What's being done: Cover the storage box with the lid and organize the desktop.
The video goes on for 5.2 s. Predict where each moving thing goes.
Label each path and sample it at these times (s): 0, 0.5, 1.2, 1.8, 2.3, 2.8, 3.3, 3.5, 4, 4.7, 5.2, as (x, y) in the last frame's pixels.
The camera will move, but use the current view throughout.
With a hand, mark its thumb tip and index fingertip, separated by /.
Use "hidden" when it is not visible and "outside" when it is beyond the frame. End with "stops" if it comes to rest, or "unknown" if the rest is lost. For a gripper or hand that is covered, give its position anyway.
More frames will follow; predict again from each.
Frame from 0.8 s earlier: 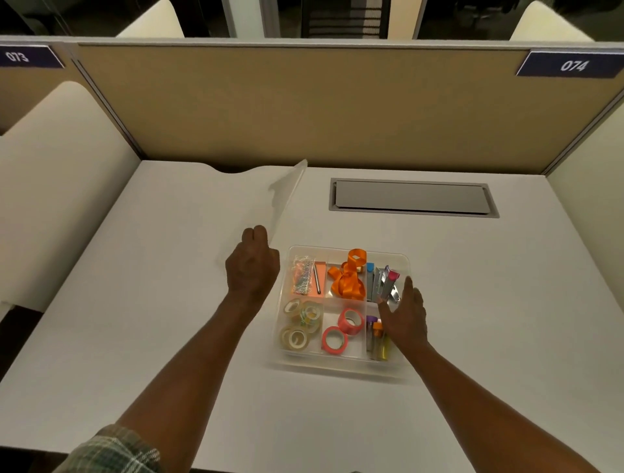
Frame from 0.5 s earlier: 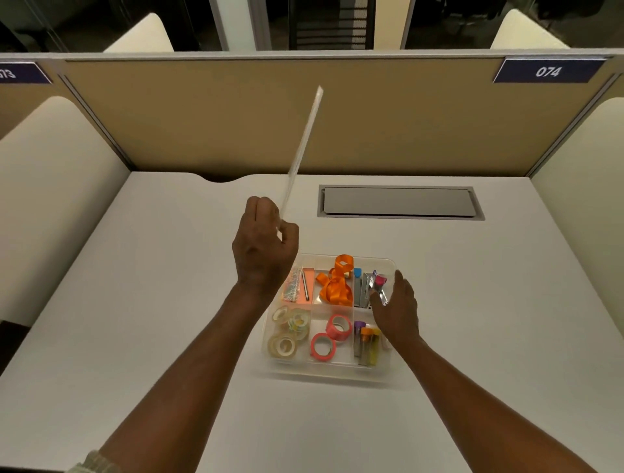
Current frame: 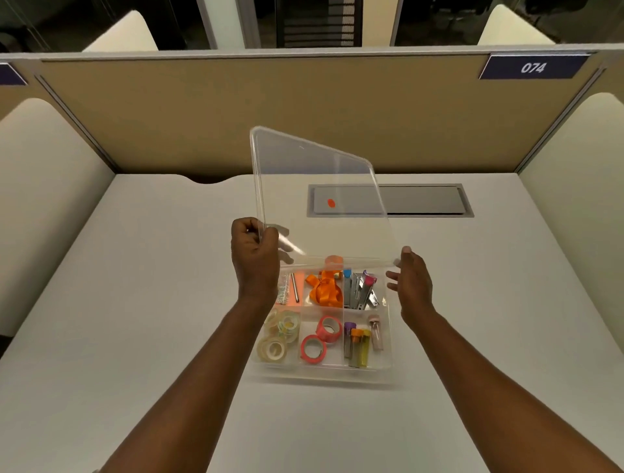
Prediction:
clear plastic lid: (324, 200) (335, 271) (322, 308) (322, 310) (323, 309) (322, 309) (323, 309) (323, 309) (322, 308) (301, 301) (222, 293)
clear storage box of stationery: (325, 318) (325, 318) (325, 318) (325, 318) (325, 318) (325, 318) (325, 318) (325, 318) (325, 318) (303, 311) (227, 302)
left hand: (271, 231)/(266, 229) (272, 287)/(268, 274) (256, 328)/(254, 313) (245, 358)/(250, 343) (275, 367)/(256, 343) (284, 316)/(245, 282) (312, 283)/(298, 251) (312, 284)/(296, 250) (304, 307)/(280, 273) (280, 325)/(258, 287) (201, 317)/(184, 281)
right hand: (407, 251)/(401, 254) (407, 288)/(400, 295) (393, 331)/(393, 328) (384, 370)/(384, 346) (370, 371)/(385, 344) (362, 310)/(400, 283) (334, 285)/(354, 254) (333, 286)/(355, 254) (341, 315)/(365, 280) (313, 324)/(340, 290) (238, 323)/(262, 284)

